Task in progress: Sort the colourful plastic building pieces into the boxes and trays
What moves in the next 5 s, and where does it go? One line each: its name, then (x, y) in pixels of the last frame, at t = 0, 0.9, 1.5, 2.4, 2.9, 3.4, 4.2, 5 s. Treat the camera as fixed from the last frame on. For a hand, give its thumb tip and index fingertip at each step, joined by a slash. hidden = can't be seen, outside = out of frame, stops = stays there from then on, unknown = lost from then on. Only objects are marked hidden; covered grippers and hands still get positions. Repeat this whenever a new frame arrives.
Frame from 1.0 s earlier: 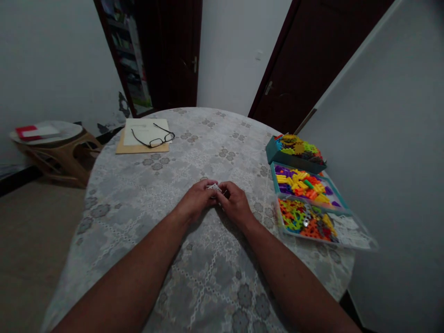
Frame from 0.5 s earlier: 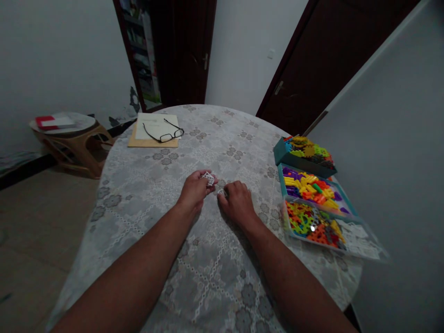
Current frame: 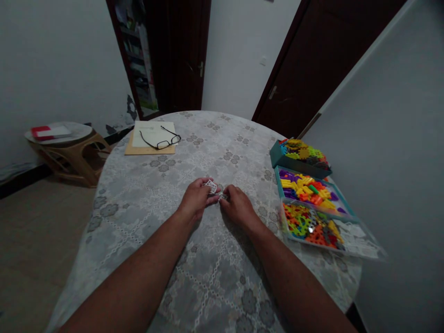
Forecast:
small stack of white plastic pieces: (212, 187) (220, 189) (252, 195) (366, 239) hidden hidden hidden hidden
clear plastic tray: (331, 232) (331, 232) (331, 232) (331, 232) (332, 228) (332, 236) (242, 207) (222, 168)
heap of colourful flat lattice pieces: (312, 227) (312, 227) (312, 227) (312, 227) (312, 227) (312, 227) (234, 200) (213, 157)
left hand: (215, 188)/(213, 180) (222, 196)/(222, 182) (224, 182)/(226, 184) unknown
right hand: (223, 199)/(222, 194) (221, 193)/(221, 187) (251, 198)/(251, 194) (378, 251)/(365, 238) (351, 251)/(347, 245) (359, 263)/(347, 260) (268, 232)/(267, 239) (230, 162)/(234, 170)

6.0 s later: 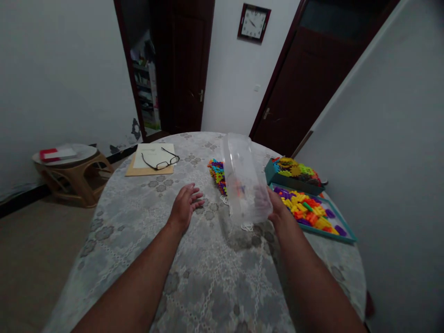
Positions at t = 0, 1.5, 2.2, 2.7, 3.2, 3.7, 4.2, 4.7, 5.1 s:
clear plastic tray: (245, 180) (163, 173) stops
heap of colourful flat lattice pieces: (219, 176) (220, 175) (211, 181) (215, 188) (218, 186) (211, 185) (213, 186) (218, 185) (229, 187)
left hand: (194, 186)/(195, 185) (159, 182)/(146, 184) unknown
right hand: (254, 184)/(257, 193) (224, 183)/(226, 176) (199, 204)/(202, 195) (234, 212)/(235, 204) (244, 212)/(243, 205) (206, 180)/(205, 172) (217, 178)/(223, 175) (229, 194)/(226, 187) (249, 205)/(246, 199)

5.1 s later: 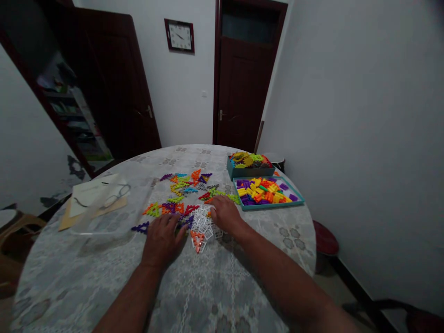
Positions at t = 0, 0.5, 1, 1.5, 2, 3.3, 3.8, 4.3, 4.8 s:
shallow teal box lid: (267, 192) (268, 193) (268, 193) (269, 195) (271, 203) (201, 193) (188, 193) (182, 200) (179, 196)
heap of colourful ribbed blocks: (264, 191) (264, 191) (264, 191) (263, 192) (265, 200) (169, 196) (177, 200) (185, 205) (192, 209)
left hand: (185, 225)/(183, 218) (203, 249)/(203, 239) (197, 239)/(201, 227) (197, 238)/(199, 229) (197, 237)/(198, 227) (174, 222)/(161, 211) (162, 216)/(157, 221) (154, 213)/(158, 226) (144, 215)/(152, 222)
right hand: (214, 208)/(210, 204) (281, 209)/(279, 206) (277, 207)/(274, 204) (273, 208)/(270, 207) (277, 220)/(274, 216) (209, 183)/(204, 182) (228, 208)/(225, 201) (223, 212)/(219, 208) (222, 212)/(219, 208)

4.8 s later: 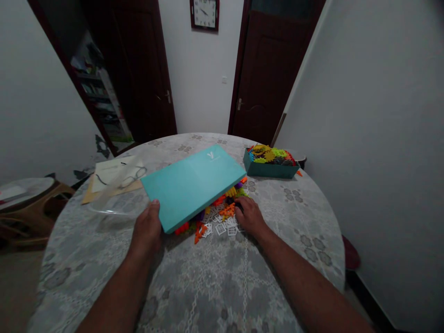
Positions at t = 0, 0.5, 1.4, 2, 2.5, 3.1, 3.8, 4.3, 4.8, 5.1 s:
shallow teal box lid: (194, 185) (169, 168) (186, 160) (123, 172) (124, 180) (140, 180) (140, 180) (142, 177) (148, 162) (211, 181)
heap of colourful ribbed blocks: (212, 208) (212, 208) (212, 208) (212, 208) (212, 208) (198, 193) (200, 202) (197, 200) stops
left hand: (159, 200)/(166, 207) (150, 198)/(154, 202) (181, 213)/(186, 210) (107, 208)/(124, 202) (109, 216)/(124, 209) (191, 222)/(191, 207) (171, 217)/(173, 208) (146, 210)/(146, 210) (150, 210)/(148, 209) (178, 237)/(190, 231)
right hand: (237, 208)/(234, 202) (239, 206)/(234, 202) (239, 209)/(235, 206) (239, 209)/(234, 206) (234, 210)/(233, 199) (220, 188)/(221, 179) (224, 213)/(222, 201) (219, 216)/(217, 205) (229, 209)/(223, 194) (263, 223)/(264, 200)

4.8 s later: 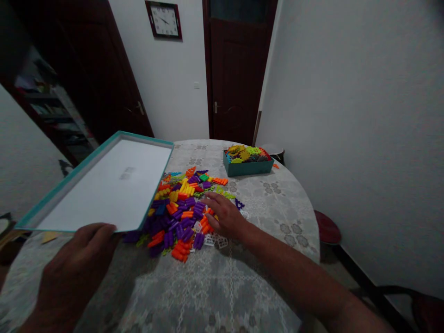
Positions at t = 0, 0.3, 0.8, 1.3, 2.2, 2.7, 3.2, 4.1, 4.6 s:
shallow teal box lid: (111, 185) (182, 192) (283, 212) (289, 194) (282, 197) stops
small orange building piece: (276, 166) (276, 166) (276, 166) (276, 166) (280, 160) (283, 155) hidden hidden hidden
left hand: (118, 236)/(117, 235) (152, 257)/(164, 248) (230, 251)/(243, 238) (226, 258)/(238, 248) unknown
right hand: (207, 215)/(200, 202) (234, 224)/(227, 202) (300, 243)/(293, 238) (295, 216)/(294, 215) (270, 169)/(272, 165) (279, 160)/(282, 157) (232, 186)/(229, 180) (251, 169)/(253, 163) (250, 169)/(253, 165)

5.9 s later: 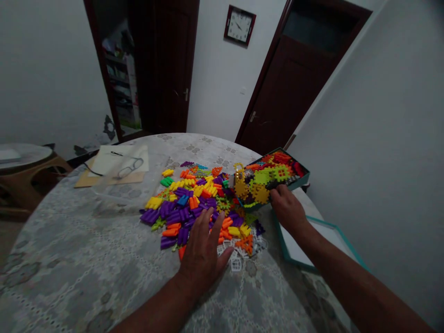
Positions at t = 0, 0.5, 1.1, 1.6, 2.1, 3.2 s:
deep teal box: (271, 180) (268, 181) (269, 173) (258, 167) (242, 164) (220, 179)
heap of colourful gear pieces: (264, 179) (254, 185) (235, 199) (216, 212) (209, 247) (209, 247)
left hand: (225, 243)/(224, 215) (225, 239)/(217, 211) (223, 235)/(210, 209) (213, 224)/(207, 208) (215, 206)/(214, 192) (198, 190)/(192, 186)
right hand: (276, 199)/(272, 200) (272, 202)/(266, 201) (259, 207)/(253, 204) (246, 207)/(240, 204) (232, 212)/(225, 206) (239, 234)/(235, 229)

